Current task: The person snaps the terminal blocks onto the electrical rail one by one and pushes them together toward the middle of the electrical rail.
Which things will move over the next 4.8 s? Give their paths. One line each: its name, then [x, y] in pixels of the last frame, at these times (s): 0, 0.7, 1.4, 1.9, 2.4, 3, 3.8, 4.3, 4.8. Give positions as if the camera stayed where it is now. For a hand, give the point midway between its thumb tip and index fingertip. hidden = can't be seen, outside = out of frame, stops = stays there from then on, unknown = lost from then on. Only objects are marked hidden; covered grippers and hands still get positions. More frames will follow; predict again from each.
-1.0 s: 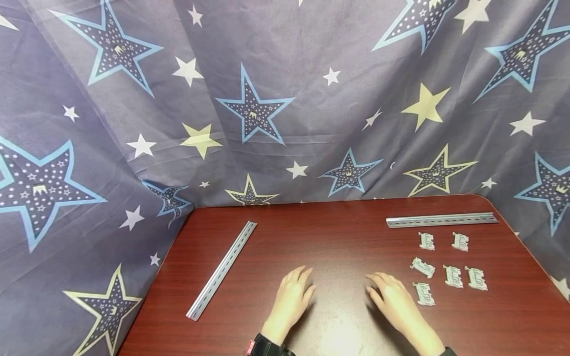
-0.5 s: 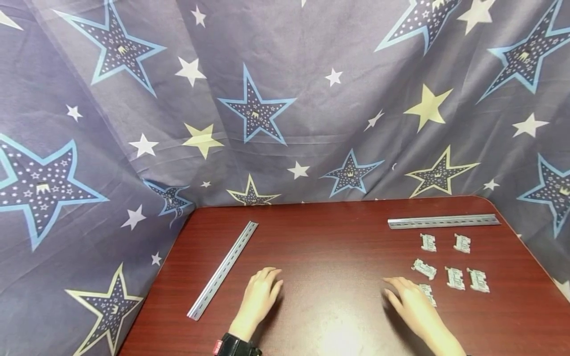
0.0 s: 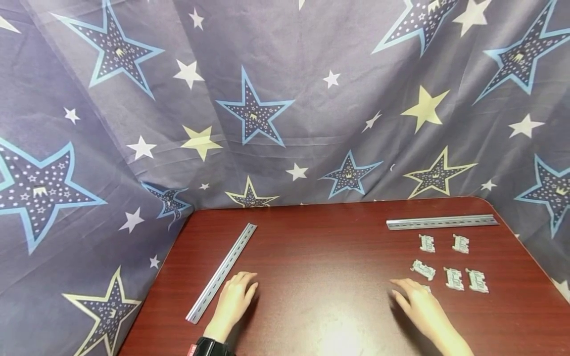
slotted silver metal rail: [224, 269] [224, 269] [224, 268] [225, 268] [238, 266] [266, 261] [299, 261] [315, 261] [324, 260]
left hand: [247, 277] [214, 280] [205, 284] [205, 286] [216, 282] [239, 274] [269, 269] [283, 264] [290, 262]
right hand: [379, 285] [390, 285] [396, 285] [394, 284] [394, 285] [393, 284] [391, 281] [382, 273] [364, 260]

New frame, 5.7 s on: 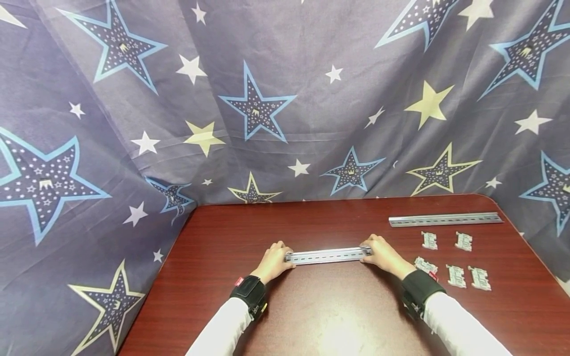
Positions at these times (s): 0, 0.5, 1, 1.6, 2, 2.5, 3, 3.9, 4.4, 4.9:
slotted silver metal rail: [328, 256] [337, 254] [349, 254] stops
left hand: [283, 259] [292, 255] [301, 254] stops
right hand: [349, 253] [358, 252] [371, 253] [373, 254] [372, 254] [380, 241] [403, 229] [417, 241] [415, 242] [415, 237]

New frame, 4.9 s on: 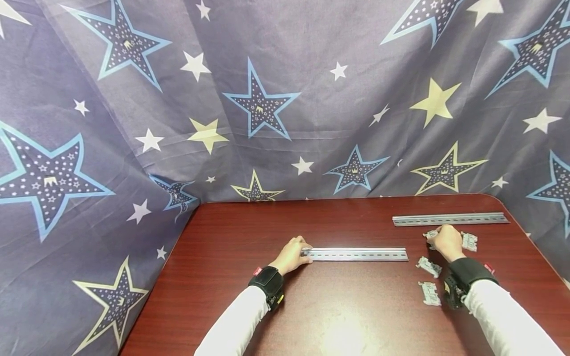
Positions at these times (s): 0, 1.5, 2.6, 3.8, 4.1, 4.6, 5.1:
gray plastic terminal block: [433, 237] [391, 232] [351, 244] [327, 253] [325, 254] stops
right hand: [420, 237] [380, 229] [342, 240] [318, 250] [315, 251] stops

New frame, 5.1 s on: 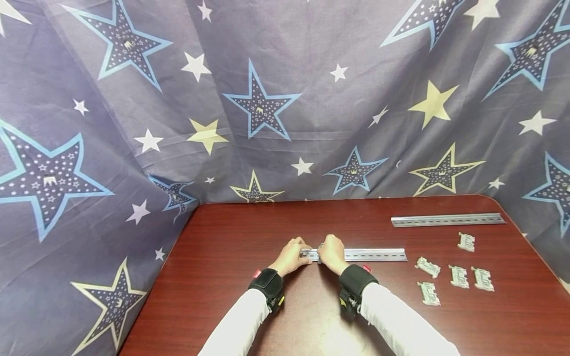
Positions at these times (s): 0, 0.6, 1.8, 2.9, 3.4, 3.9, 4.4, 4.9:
right hand: [311, 249] [306, 245] [310, 244] [358, 245] [382, 245] [397, 251] [406, 256] [410, 262]

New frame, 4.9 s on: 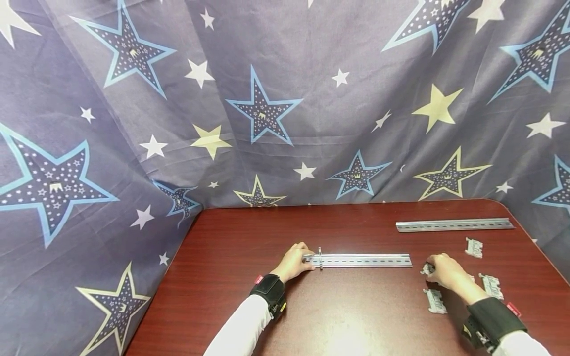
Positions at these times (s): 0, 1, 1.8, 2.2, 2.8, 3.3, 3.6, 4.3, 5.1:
gray plastic terminal block: [432, 273] [431, 273] [427, 272] [412, 266] [376, 259] [355, 258] [346, 259] [337, 261] [333, 260]
right hand: [415, 268] [417, 267] [412, 266] [397, 259] [367, 252] [345, 251] [337, 254] [327, 255] [325, 254]

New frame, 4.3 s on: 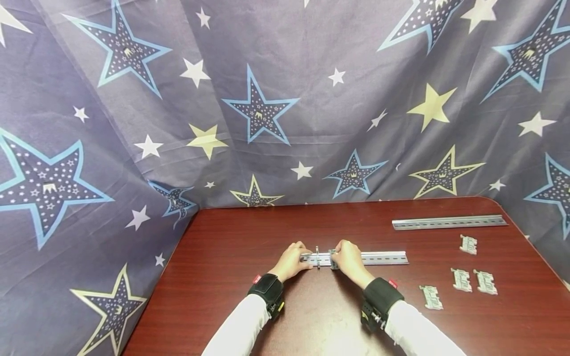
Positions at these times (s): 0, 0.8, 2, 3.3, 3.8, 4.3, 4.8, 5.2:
right hand: [324, 254] [322, 252] [318, 245] [317, 246] [322, 247] [340, 249] [364, 253] [385, 257]

